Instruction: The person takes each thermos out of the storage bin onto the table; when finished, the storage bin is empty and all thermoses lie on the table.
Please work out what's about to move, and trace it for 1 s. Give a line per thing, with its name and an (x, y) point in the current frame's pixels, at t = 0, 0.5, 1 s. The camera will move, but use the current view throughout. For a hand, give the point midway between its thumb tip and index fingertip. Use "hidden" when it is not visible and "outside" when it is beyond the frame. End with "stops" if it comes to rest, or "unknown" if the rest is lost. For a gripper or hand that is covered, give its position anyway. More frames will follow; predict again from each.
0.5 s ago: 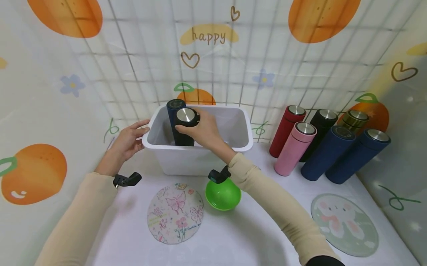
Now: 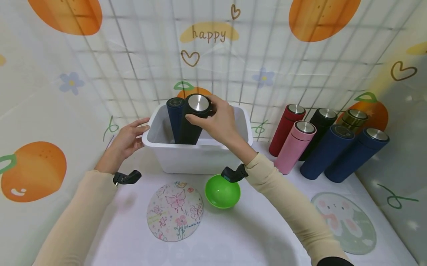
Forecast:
black thermos with silver lid: (193, 121) (208, 110) (235, 96)
right hand: (191, 109) (210, 94) (242, 80)

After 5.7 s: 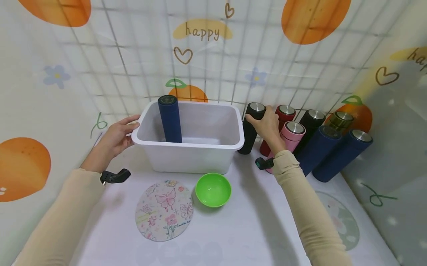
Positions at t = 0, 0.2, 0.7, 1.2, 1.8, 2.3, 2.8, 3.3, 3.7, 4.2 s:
right hand: (253, 113) (253, 112) (254, 104) (249, 94) (226, 90) (211, 90) (196, 94) (189, 96) (184, 94) (177, 96)

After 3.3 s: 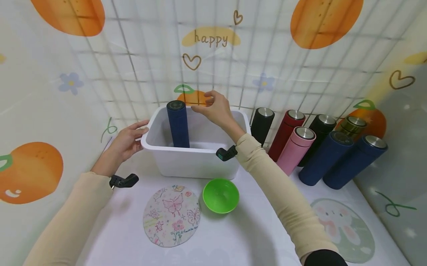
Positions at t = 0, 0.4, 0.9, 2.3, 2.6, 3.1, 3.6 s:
right hand: (197, 101) (192, 99) (185, 100) (175, 108) (174, 109) (175, 110) (178, 105)

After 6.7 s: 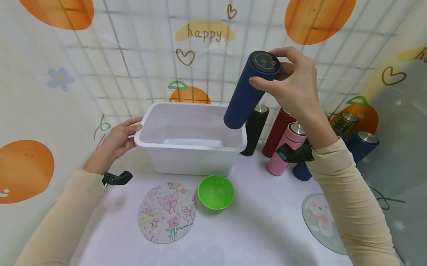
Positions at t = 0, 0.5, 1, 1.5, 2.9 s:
blue thermos with dark lid: (250, 91) (263, 93) (276, 98) (274, 111) (257, 144)
right hand: (258, 69) (273, 69) (285, 75) (282, 90) (261, 125)

